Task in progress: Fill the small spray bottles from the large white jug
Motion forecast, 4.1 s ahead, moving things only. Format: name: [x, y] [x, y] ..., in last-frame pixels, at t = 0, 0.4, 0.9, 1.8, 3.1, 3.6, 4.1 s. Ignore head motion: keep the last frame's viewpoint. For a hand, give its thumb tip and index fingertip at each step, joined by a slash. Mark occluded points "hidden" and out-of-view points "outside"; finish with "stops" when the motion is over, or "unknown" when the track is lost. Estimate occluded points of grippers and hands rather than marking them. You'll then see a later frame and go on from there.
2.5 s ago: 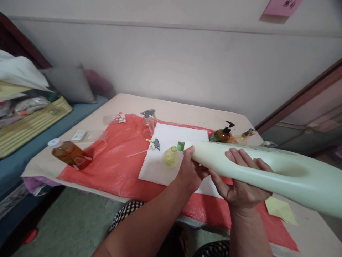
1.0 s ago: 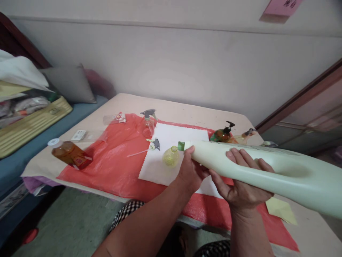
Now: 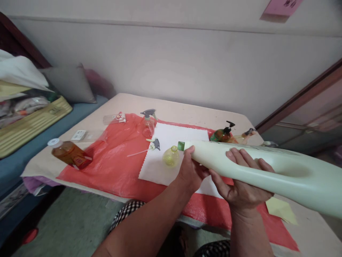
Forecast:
large white detergent jug: [271, 171] [271, 171] [271, 171] [270, 171] [268, 171] [255, 163] [232, 147]
left hand: [194, 146]/[206, 146] [194, 146]/[206, 146] [194, 146]/[206, 146] [193, 146]/[206, 146] [194, 145]/[205, 147] [204, 147]/[204, 146] [179, 135]/[179, 134]
right hand: [208, 167]/[229, 152] [208, 168]/[228, 152] [208, 168]/[228, 152] [207, 167]/[228, 152] [211, 165]/[228, 151] [241, 160]/[239, 161] [244, 154]/[243, 141]

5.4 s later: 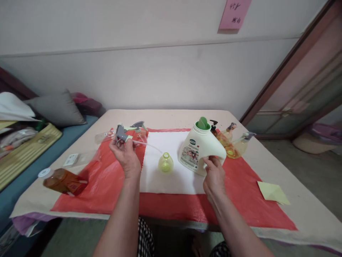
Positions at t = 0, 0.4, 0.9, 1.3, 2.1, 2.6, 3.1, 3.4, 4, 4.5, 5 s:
yellow spray bottle: [166, 163] [166, 163] [166, 163] [166, 163] [166, 163] [165, 162] [172, 162] [172, 162] [171, 162] [168, 166] [167, 166]
grey and green spray head with tube: [122, 134] [146, 135] [164, 143] [166, 147] [167, 148] [155, 143] [153, 139] [152, 139] [150, 138] [152, 137] [152, 135]
left hand: [131, 138]/[119, 138] [153, 142]/[143, 137] [166, 152]/[159, 141] [167, 156]/[166, 152] [169, 157]/[167, 154] [162, 151]/[157, 146] [161, 147]/[156, 141] [155, 140]/[155, 141] [154, 140]/[153, 139] [155, 141]/[155, 140] [152, 139]/[153, 140]
right hand: [204, 157]/[207, 153] [205, 158]/[208, 155] [196, 161]/[201, 159] [183, 164]/[187, 162] [179, 165]/[181, 163] [178, 167]/[180, 162] [169, 172]/[177, 154] [170, 172]/[178, 154] [170, 173]/[179, 155] [176, 167]/[172, 160] [176, 165]/[168, 163]

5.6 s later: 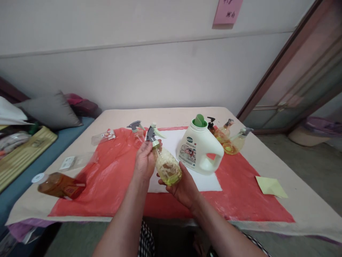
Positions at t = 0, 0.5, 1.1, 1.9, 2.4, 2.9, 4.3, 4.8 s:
yellow spray bottle: [168, 166] [163, 166] [164, 166] [170, 176] [267, 149] [249, 156] [246, 156] [246, 156]
grey and green spray head with tube: [153, 135] [144, 138] [142, 140] [157, 144] [312, 111] [268, 143] [261, 143] [261, 143]
left hand: [153, 141]/[153, 141] [153, 141]/[151, 142] [150, 140]/[149, 141] [164, 147]/[165, 144] [160, 143]/[163, 141] [160, 142]/[162, 141] [146, 142]/[144, 143] unknown
right hand: [177, 160]/[162, 165] [171, 166]/[169, 163] [171, 165]/[168, 161] [167, 182]/[166, 161] [285, 151]/[263, 140] [243, 154]/[257, 153] [192, 165]/[189, 155] [187, 165]/[180, 163]

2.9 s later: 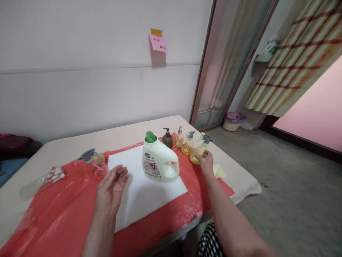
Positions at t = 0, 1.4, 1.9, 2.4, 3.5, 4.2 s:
pink spray bottle: [95, 172] [95, 172] [99, 168] [102, 163] [126, 190] [134, 198]
grey and green spray head with tube: [88, 156] [88, 156] [79, 159] [67, 162] [86, 180] [105, 180]
left hand: [115, 169]/[119, 166] [103, 172]/[103, 173] unknown
right hand: [194, 153]/[203, 150] [151, 182]/[143, 175] [147, 184]/[139, 185] [141, 180]/[140, 179] [131, 204]/[129, 182] [131, 206]/[130, 183]

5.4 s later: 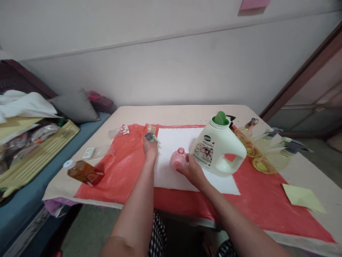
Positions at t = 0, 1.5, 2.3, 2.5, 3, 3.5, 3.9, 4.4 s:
large white detergent jug: [218, 147] [215, 142] [228, 156] [241, 163] [252, 169] [250, 163] [253, 160] [250, 158]
pink spray bottle: [179, 161] [175, 152] [172, 153] stops
right hand: [177, 166]/[183, 159] [220, 141]/[220, 141] [204, 158]/[220, 145] [205, 161]/[224, 142] [208, 161]/[222, 143] [207, 159]/[217, 142] [206, 158]/[215, 144] [206, 159]/[216, 149]

